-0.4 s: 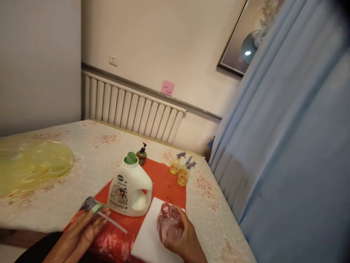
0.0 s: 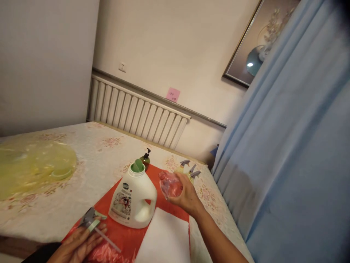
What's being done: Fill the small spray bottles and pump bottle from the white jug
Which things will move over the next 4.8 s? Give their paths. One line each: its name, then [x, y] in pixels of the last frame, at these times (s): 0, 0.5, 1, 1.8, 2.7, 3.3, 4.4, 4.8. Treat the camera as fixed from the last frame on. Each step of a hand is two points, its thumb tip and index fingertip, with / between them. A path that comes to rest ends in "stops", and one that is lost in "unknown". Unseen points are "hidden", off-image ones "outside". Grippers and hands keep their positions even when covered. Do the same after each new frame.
pink translucent spray bottle: [171, 185] [160, 168] [156, 166] [156, 164] [155, 162] [152, 161] [150, 161] [158, 173]
gray and mint spray head with tube: [91, 218] [94, 217] [94, 218] [95, 218] [94, 217] [95, 217] [91, 220] [83, 225]
left hand: [92, 229]/[97, 220] [94, 227]/[99, 219] [95, 229]/[101, 217] [94, 227]/[100, 219] [92, 226]/[99, 219] [92, 226]/[100, 219] [90, 228]/[98, 222] [86, 234]/[91, 223]
right hand: [168, 197]/[173, 174] [163, 179]/[161, 158] [163, 174]/[157, 155] [166, 169]/[156, 154] [166, 165]/[155, 152] [163, 161]/[151, 151] [160, 163]/[148, 151] [163, 182]/[161, 161]

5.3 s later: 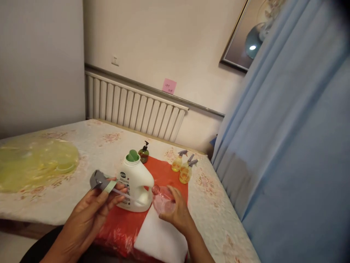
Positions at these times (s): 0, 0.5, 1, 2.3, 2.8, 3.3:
pink translucent spray bottle: [164, 201] [163, 217] [159, 221] [156, 232] stops
gray and mint spray head with tube: [101, 180] [122, 178] [144, 193] [152, 195] stops
left hand: [109, 190]/[113, 181] [132, 187]/[133, 177] [149, 204]/[151, 194] [154, 206]/[154, 193] [154, 204]/[155, 190] [154, 205]/[153, 187]
right hand: [162, 216]/[166, 186] [160, 237]/[166, 199] [154, 241]/[162, 200] [152, 249]/[158, 207] [153, 247]/[158, 207] [154, 247]/[157, 207]

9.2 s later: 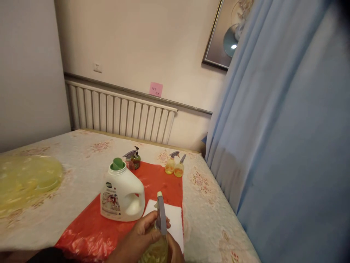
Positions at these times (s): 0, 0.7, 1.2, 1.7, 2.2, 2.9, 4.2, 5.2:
yellow ribbed spray bottle: hidden [152, 253] [154, 254] [155, 255] [156, 257] [153, 254] [150, 253] [158, 239]
gray and pale yellow spray head with tube: [161, 215] [156, 215] [156, 216] [158, 212] [159, 213] [143, 202] [141, 206] [87, 216]
left hand: [163, 231]/[166, 222] [153, 227]/[159, 221] [156, 232]/[163, 218] [160, 230]/[161, 219] [160, 229]/[164, 219] [151, 216]/[149, 210] [145, 222]/[147, 211] [93, 222]/[96, 219]

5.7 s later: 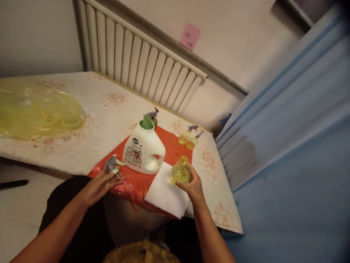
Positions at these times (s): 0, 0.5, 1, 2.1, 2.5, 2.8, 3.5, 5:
yellow ribbed spray bottle: [181, 172] [177, 140] [170, 130] [167, 126] [167, 124] [166, 123] [165, 120] [169, 139]
gray and pale yellow spray head with tube: [112, 165] [109, 164] [110, 164] [110, 164] [109, 164] [109, 165] [109, 165] [101, 165]
left hand: [118, 172]/[120, 169] [115, 172]/[118, 168] [116, 171]/[118, 168] [115, 171]/[118, 168] [114, 171]/[117, 167] [114, 170]/[117, 167] [113, 170]/[117, 167] [109, 174]/[109, 168]
right hand: [175, 181]/[184, 162] [174, 148]/[179, 131] [175, 138]/[171, 120] [176, 132]/[169, 116] [178, 131]/[170, 115] [179, 129]/[170, 113] [179, 123]/[168, 108] [171, 147]/[173, 128]

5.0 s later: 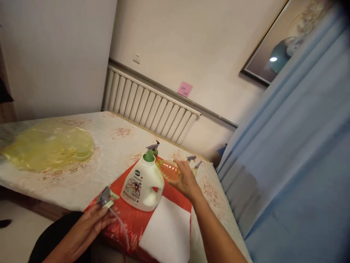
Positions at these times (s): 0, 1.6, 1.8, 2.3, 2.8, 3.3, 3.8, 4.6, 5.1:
yellow ribbed spray bottle: [170, 170] [169, 227] [169, 229] [170, 234] [170, 235] [174, 233] [184, 237] [181, 241] [182, 241]
gray and pale yellow spray head with tube: [106, 197] [165, 195] [168, 196] [171, 194] [170, 192] [176, 192] [184, 193] [183, 201] [176, 193]
left hand: [111, 207]/[111, 200] [169, 209]/[171, 199] [171, 211]/[173, 201] [174, 205]/[176, 202] [173, 201]/[173, 196] [179, 202]/[178, 196] [186, 203]/[185, 197] [185, 203]/[184, 202] [180, 202]/[180, 197]
right hand: [171, 179]/[173, 161] [162, 248]/[172, 210] [162, 249]/[171, 211] [164, 257]/[171, 214] [167, 255]/[170, 217] [169, 250]/[175, 214] [188, 254]/[179, 222] [185, 256]/[177, 226] [187, 252]/[178, 226]

